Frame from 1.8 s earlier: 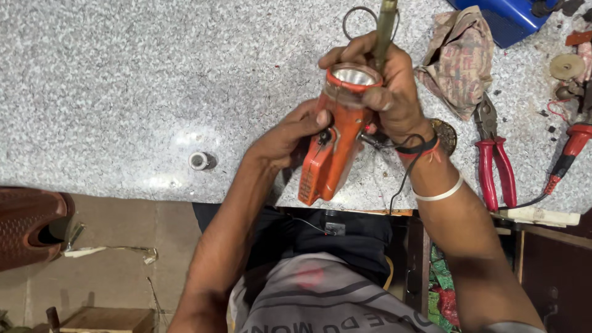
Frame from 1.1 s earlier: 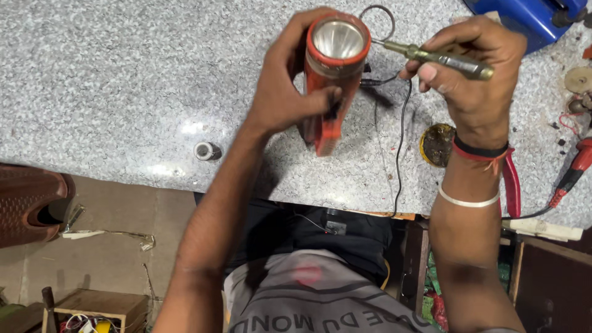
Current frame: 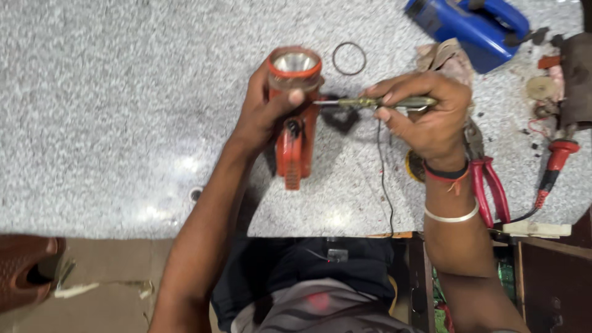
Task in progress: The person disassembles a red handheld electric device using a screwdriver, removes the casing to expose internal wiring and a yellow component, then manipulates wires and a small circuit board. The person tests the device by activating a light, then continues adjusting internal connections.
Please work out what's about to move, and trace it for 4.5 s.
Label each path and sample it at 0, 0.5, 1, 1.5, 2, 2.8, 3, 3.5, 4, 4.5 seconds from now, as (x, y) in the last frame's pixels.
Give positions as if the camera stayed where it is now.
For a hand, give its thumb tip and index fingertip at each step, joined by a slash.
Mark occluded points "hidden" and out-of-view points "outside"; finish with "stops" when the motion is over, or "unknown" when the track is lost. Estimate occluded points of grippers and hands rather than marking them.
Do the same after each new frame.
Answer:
orange-red flashlight: (296, 118) (300, 119) (295, 123) (303, 130) (266, 126) (251, 112) (243, 114) (241, 126) (287, 138) (295, 132)
green tester screwdriver: (377, 103) (381, 102) (353, 109) (372, 118) (382, 89) (344, 126) (322, 150) (325, 155) (362, 93) (349, 93)
black charging cable: (379, 143) (379, 143) (362, 164) (358, 158) (312, 162) (344, 119) (324, 123) (290, 174) (350, 190) (354, 168)
left hand: (300, 98)/(304, 59) (300, 87)/(307, 64) (300, 93)/(308, 71) (322, 117)/(325, 87) (249, 96)/(281, 71) (226, 82)/(253, 56) (213, 73)/(245, 63) (199, 77)/(249, 65) (292, 78)/(322, 75) (306, 74)/(332, 77)
right hand: (377, 107)/(389, 99) (381, 108)/(391, 101) (359, 115)/(359, 112) (376, 124)/(368, 110) (397, 90)/(391, 84) (331, 145)/(336, 134) (318, 163)/(325, 151) (322, 165)/(331, 158) (346, 103)/(348, 98) (331, 97)/(339, 93)

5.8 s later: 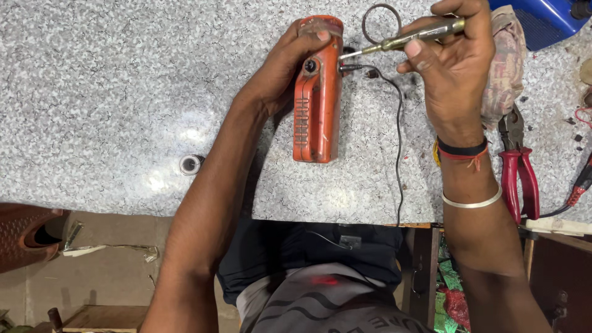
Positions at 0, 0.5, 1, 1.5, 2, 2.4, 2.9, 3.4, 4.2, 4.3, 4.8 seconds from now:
orange-red flashlight: (319, 91) (317, 92) (316, 97) (316, 99) (315, 105) (314, 106) (316, 107) (315, 94) (331, 91) stops
green tester screwdriver: (405, 40) (394, 39) (391, 59) (383, 70) (379, 78) (376, 81) (367, 78) (399, 51) (397, 33) (393, 34) (398, 30)
left hand: (325, 42)/(327, 24) (325, 41)/(327, 25) (333, 50)/(329, 37) (328, 34)/(333, 37) (332, 41)/(327, 40) (331, 43)/(323, 40) (326, 44)/(321, 44) (317, 31)/(337, 32) (317, 25)/(349, 39) (314, 25)/(347, 39) (319, 24)/(350, 33)
right hand: (413, 41)/(437, 13) (398, 39)/(419, 20) (379, 63)/(389, 50) (370, 77)/(386, 65) (364, 83)/(368, 74) (356, 82)/(364, 74) (371, 81)/(373, 84) (390, 58)/(437, 11) (380, 42)/outside (371, 39)/outside (382, 46)/outside

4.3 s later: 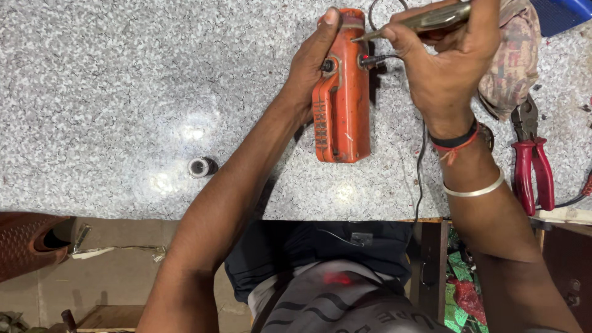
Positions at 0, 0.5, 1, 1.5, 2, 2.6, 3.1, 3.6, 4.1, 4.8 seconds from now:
orange-red flashlight: (344, 88) (346, 88) (344, 87) (348, 91) (350, 91) (332, 96) (332, 104) (332, 105) (335, 105) (338, 103)
green tester screwdriver: (414, 24) (419, 20) (420, 16) (427, 21) (431, 18) (404, 54) (401, 69) (388, 69) (401, 74) (401, 72)
left hand: (326, 18)/(361, 32) (331, 17)/(363, 25) (334, 11)/(366, 29) (339, 12)/(368, 29) (341, 15)/(368, 30) (345, 22)/(349, 32) (355, 35)/(347, 45) (360, 32)/(356, 46) (367, 38)/(361, 51) (362, 38)/(354, 51)
right hand: (390, 31)/outside (402, 38)/outside (400, 24)/outside (396, 29)/outside (396, 31)/outside (396, 51)/(406, 46) (399, 78)/(402, 74) (387, 71)/(399, 67) (391, 83)/(401, 76) (392, 74)/(396, 69)

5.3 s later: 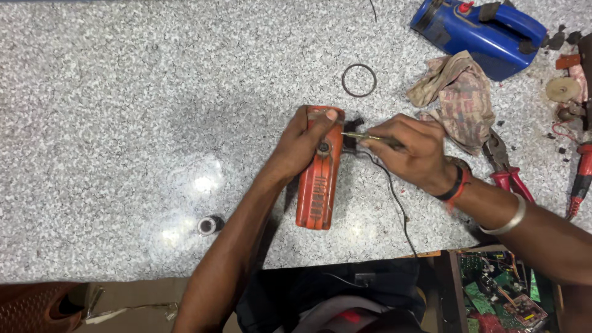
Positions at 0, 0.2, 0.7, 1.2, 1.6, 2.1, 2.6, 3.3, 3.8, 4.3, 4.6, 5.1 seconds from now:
orange-red flashlight: (320, 168) (322, 170) (324, 170) (326, 168) (328, 167) (330, 169) (335, 179) (333, 180) (330, 176) (337, 170) (338, 170) (342, 182)
green tester screwdriver: (374, 139) (360, 137) (374, 140) (375, 141) (361, 136) (362, 135) (406, 130) stops
black charging cable: (391, 188) (391, 188) (391, 188) (391, 188) (391, 188) (391, 188) (414, 243) (399, 160) (411, 229) (411, 228) (412, 231) (421, 227)
left hand: (331, 111)/(328, 118) (335, 111)/(335, 117) (337, 113)/(330, 122) (340, 113)/(332, 121) (327, 106)/(333, 119) (338, 110)/(337, 120) (323, 131)/(319, 93) (356, 196)/(337, 135) (354, 192)/(339, 135) (356, 164)/(347, 129) (353, 169)/(345, 135) (359, 205)/(352, 150)
right hand: (363, 143)/(371, 136) (363, 147)/(363, 138) (361, 156)/(368, 140) (361, 157)/(372, 137) (367, 142)/(379, 152) (370, 140)/(372, 153) (352, 189)/(355, 173) (369, 206)/(370, 190) (359, 183)/(355, 179) (368, 180)/(365, 181) (369, 182)/(369, 177) (390, 172)/(389, 160)

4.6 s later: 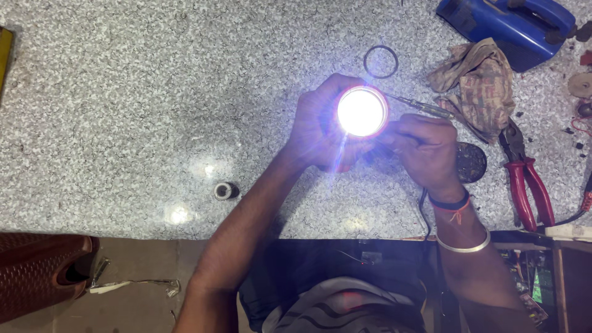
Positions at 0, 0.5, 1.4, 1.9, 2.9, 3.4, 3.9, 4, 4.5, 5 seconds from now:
orange-red flashlight: (356, 125) (360, 129) (364, 142) (370, 139) (381, 120) (386, 119) (379, 119) stops
black charging cable: (422, 199) (431, 196) (429, 201) (428, 202) (434, 200) (437, 199) stops
left hand: (371, 123)/(365, 90) (375, 152)/(372, 97) (377, 167)/(374, 111) (385, 164)/(380, 106) (388, 173)/(380, 83) (385, 164)/(380, 88) (382, 162)/(378, 85) (381, 162)/(377, 86) (388, 174)/(379, 97) (387, 169)/(376, 94)
right hand: (385, 138)/(385, 134) (406, 129)/(406, 120) (389, 151)/(393, 137) (394, 143)/(398, 138) (396, 139)/(403, 127) (404, 133)/(404, 122) (414, 134)/(405, 133) (409, 136)/(405, 133) (404, 138)/(405, 134) (402, 138)/(403, 134)

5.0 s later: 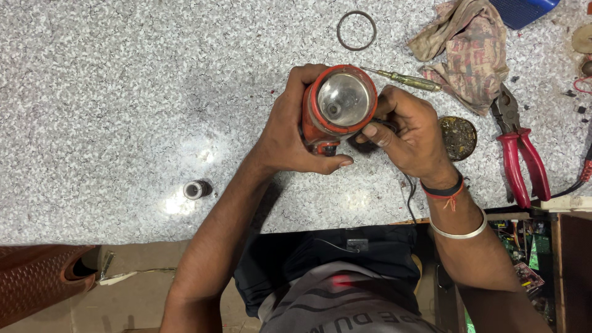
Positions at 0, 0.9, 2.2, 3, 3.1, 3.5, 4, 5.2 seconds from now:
orange-red flashlight: (337, 108) (344, 115) (348, 114) (344, 108) (344, 106) (346, 104) (301, 103) (295, 137)
green tester screwdriver: (405, 80) (405, 80) (405, 80) (405, 80) (405, 80) (405, 80) (405, 80) (392, 79)
black charging cable: (412, 188) (411, 187) (411, 185) (413, 189) (412, 191) (415, 203) (424, 208) (377, 202)
left hand: (349, 163)/(331, 78) (349, 152)/(338, 81) (353, 172)/(342, 81) (352, 157)/(340, 80) (350, 156)/(339, 74) (351, 151)/(334, 70) (304, 99)/(307, 50) (290, 95)/(298, 94)
right hand: (365, 127)/(368, 121) (363, 134)/(370, 120) (370, 126)/(370, 117) (366, 131)/(370, 124) (369, 130)/(372, 124) (371, 129)/(382, 128) (389, 109)/(396, 110) (374, 93)/(388, 72)

